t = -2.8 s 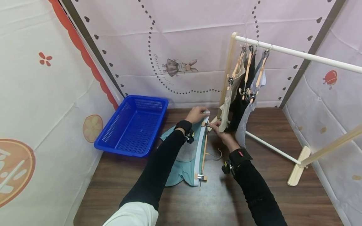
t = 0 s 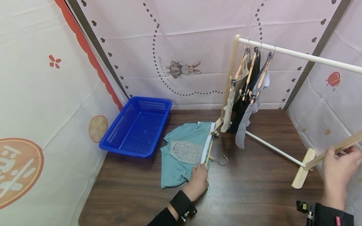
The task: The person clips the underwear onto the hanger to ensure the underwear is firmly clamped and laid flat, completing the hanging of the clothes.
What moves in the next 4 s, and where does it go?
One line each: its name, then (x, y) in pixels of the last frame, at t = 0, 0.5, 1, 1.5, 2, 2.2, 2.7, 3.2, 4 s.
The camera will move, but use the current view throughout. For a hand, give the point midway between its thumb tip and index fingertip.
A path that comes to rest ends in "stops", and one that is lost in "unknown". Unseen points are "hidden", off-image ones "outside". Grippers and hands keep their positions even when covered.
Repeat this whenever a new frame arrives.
teal boxer briefs with white waistband: (187, 153) (186, 152) (184, 149) (189, 149) (217, 170) (233, 182) (270, 161) (274, 117) (268, 120)
wooden clip hanger with metal hook: (209, 157) (204, 152) (198, 146) (197, 147) (222, 161) (241, 165) (268, 130) (279, 85) (282, 75)
left hand: (198, 175) (190, 163) (186, 159) (181, 159) (200, 171) (215, 174) (242, 140) (257, 105) (264, 97)

